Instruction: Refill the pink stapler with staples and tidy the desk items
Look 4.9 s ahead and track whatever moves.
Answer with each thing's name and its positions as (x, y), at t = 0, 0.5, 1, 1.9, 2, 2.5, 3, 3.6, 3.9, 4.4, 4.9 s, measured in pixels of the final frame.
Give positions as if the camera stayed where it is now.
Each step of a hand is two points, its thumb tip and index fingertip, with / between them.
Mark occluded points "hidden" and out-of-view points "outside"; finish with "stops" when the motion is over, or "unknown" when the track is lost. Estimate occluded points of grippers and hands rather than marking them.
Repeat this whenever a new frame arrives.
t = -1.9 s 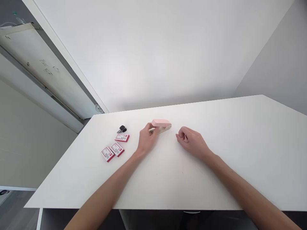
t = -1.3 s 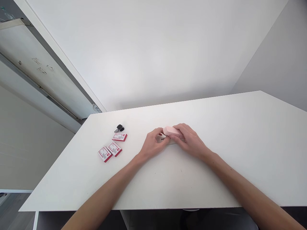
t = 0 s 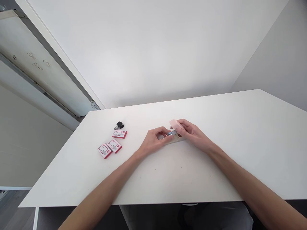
red and white staple box: (115, 146) (115, 146) (115, 146) (115, 146) (115, 146) (115, 146) (115, 146) (114, 149) (118, 150) (150, 146) (166, 142)
left hand: (175, 136)/(172, 137) (175, 140)/(173, 136) (171, 137)/(169, 133) (166, 133)/(165, 127) (167, 133)/(165, 127) (168, 134)/(165, 126) (159, 126)/(157, 121) (121, 150)/(116, 140) (126, 153)/(118, 142) (152, 153)/(149, 140) (170, 148)/(162, 137)
right hand: (177, 128)/(172, 127) (180, 127)/(176, 127) (191, 113)/(188, 115) (194, 119)/(193, 116) (194, 120)/(193, 116) (193, 121)/(192, 117) (190, 122)/(189, 122) (195, 139)/(196, 140) (194, 137)/(194, 139) (193, 137)/(193, 139) (191, 137)/(191, 140)

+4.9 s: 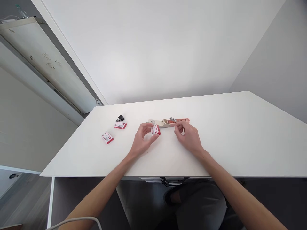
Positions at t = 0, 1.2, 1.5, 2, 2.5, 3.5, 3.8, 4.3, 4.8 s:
red and white staple box: (120, 125) (120, 125) (120, 125) (120, 125) (120, 125) (120, 125) (120, 125) (123, 123) (144, 129)
red and white staple box: (155, 130) (120, 130) (117, 130) stops
red and white staple box: (107, 137) hidden hidden (105, 137) (93, 136) (103, 136) (105, 138) stops
left hand: (157, 134)/(153, 126) (127, 131)/(117, 127) (124, 132)/(114, 128) (111, 138)/(100, 133) (98, 133)/(94, 134) (109, 136)/(96, 135) (116, 136)/(104, 130) (129, 125)/(119, 119) (148, 134)/(138, 124)
right hand: (177, 128)/(177, 130) (174, 132)/(174, 133) (175, 132)/(174, 132) (176, 132)/(176, 134) (175, 132)/(176, 134) (173, 132)/(174, 133) (173, 131)/(174, 133) (173, 132)/(174, 134) (154, 128)/(152, 132)

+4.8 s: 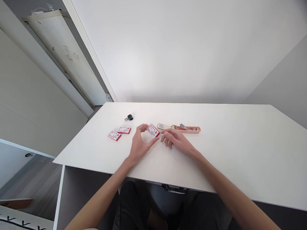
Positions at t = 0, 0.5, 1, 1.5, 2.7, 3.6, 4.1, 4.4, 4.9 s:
left hand: (157, 138)/(148, 126) (152, 134)/(151, 129) (152, 135)/(149, 130) (147, 129)/(146, 126) (147, 128)/(142, 125) (149, 130)/(146, 125) (149, 130)/(146, 125) (146, 129)/(142, 124) (143, 127)/(142, 123)
right hand: (165, 133)/(161, 136) (159, 134)/(155, 134) (160, 132)/(156, 140) (156, 136)/(154, 131) (159, 133)/(157, 129) (160, 134)/(160, 135) (162, 133)/(161, 135) (163, 128)/(163, 130) (161, 130)/(159, 133)

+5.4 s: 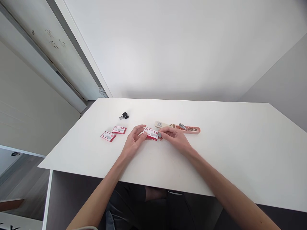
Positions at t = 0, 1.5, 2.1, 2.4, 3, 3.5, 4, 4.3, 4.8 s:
red and white staple box: (151, 134) (130, 121) stops
strip of metal staples: (160, 135) (164, 129) (161, 128) (161, 127) (162, 126) (188, 116) (185, 123) stops
left hand: (147, 132)/(147, 127) (154, 124)/(157, 120) (161, 130)/(160, 130) (159, 129)/(158, 133) (155, 125)/(157, 122) (160, 128)/(160, 123) stops
right hand: (160, 133)/(158, 135) (164, 128)/(164, 131) (163, 127)/(163, 130) (164, 127)/(162, 125) (163, 129)/(163, 126) (189, 119)/(187, 117) (186, 126)/(184, 123) stops

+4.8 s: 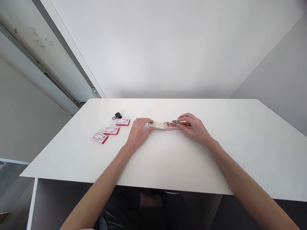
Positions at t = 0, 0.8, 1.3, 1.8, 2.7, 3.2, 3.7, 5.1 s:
strip of metal staples: (177, 121) (178, 122) (178, 123) (179, 123) (179, 123) (180, 122) (177, 125) (175, 131)
left hand: (154, 127)/(154, 123) (155, 128)/(154, 123) (156, 129)/(155, 124) (157, 129)/(155, 125) (157, 130)/(155, 125) (153, 125)/(153, 120) (148, 120)/(144, 114) (151, 123)/(146, 113)
right hand: (179, 125)/(177, 124) (183, 123)/(179, 124) (183, 123)/(178, 124) (184, 124)/(179, 125) (183, 125)/(179, 125) (183, 124)/(180, 124) (180, 128)/(180, 130) (179, 133)/(179, 135)

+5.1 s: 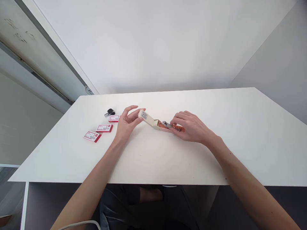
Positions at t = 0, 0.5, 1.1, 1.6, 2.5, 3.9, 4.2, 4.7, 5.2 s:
pink and cream stapler: (161, 125) (161, 127) (161, 127) (161, 128) (160, 132) (160, 134) (158, 133) stops
strip of metal staples: (169, 125) (169, 125) (169, 126) (168, 128) (166, 131) hidden hidden hidden hidden
left hand: (143, 118)/(138, 108) (143, 118)/(138, 108) (144, 118)/(138, 108) (145, 119)/(139, 108) (147, 122)/(141, 112) (147, 128)/(142, 116) (148, 131)/(144, 118) (151, 135)/(146, 122) (153, 137)/(149, 123)
right hand: (173, 127)/(174, 129) (173, 127)/(173, 129) (171, 128)/(173, 130) (171, 130)/(172, 132) (167, 134)/(178, 135) (176, 130)/(183, 132) (162, 126)/(170, 128) (152, 125)/(163, 128) (154, 130)/(161, 132)

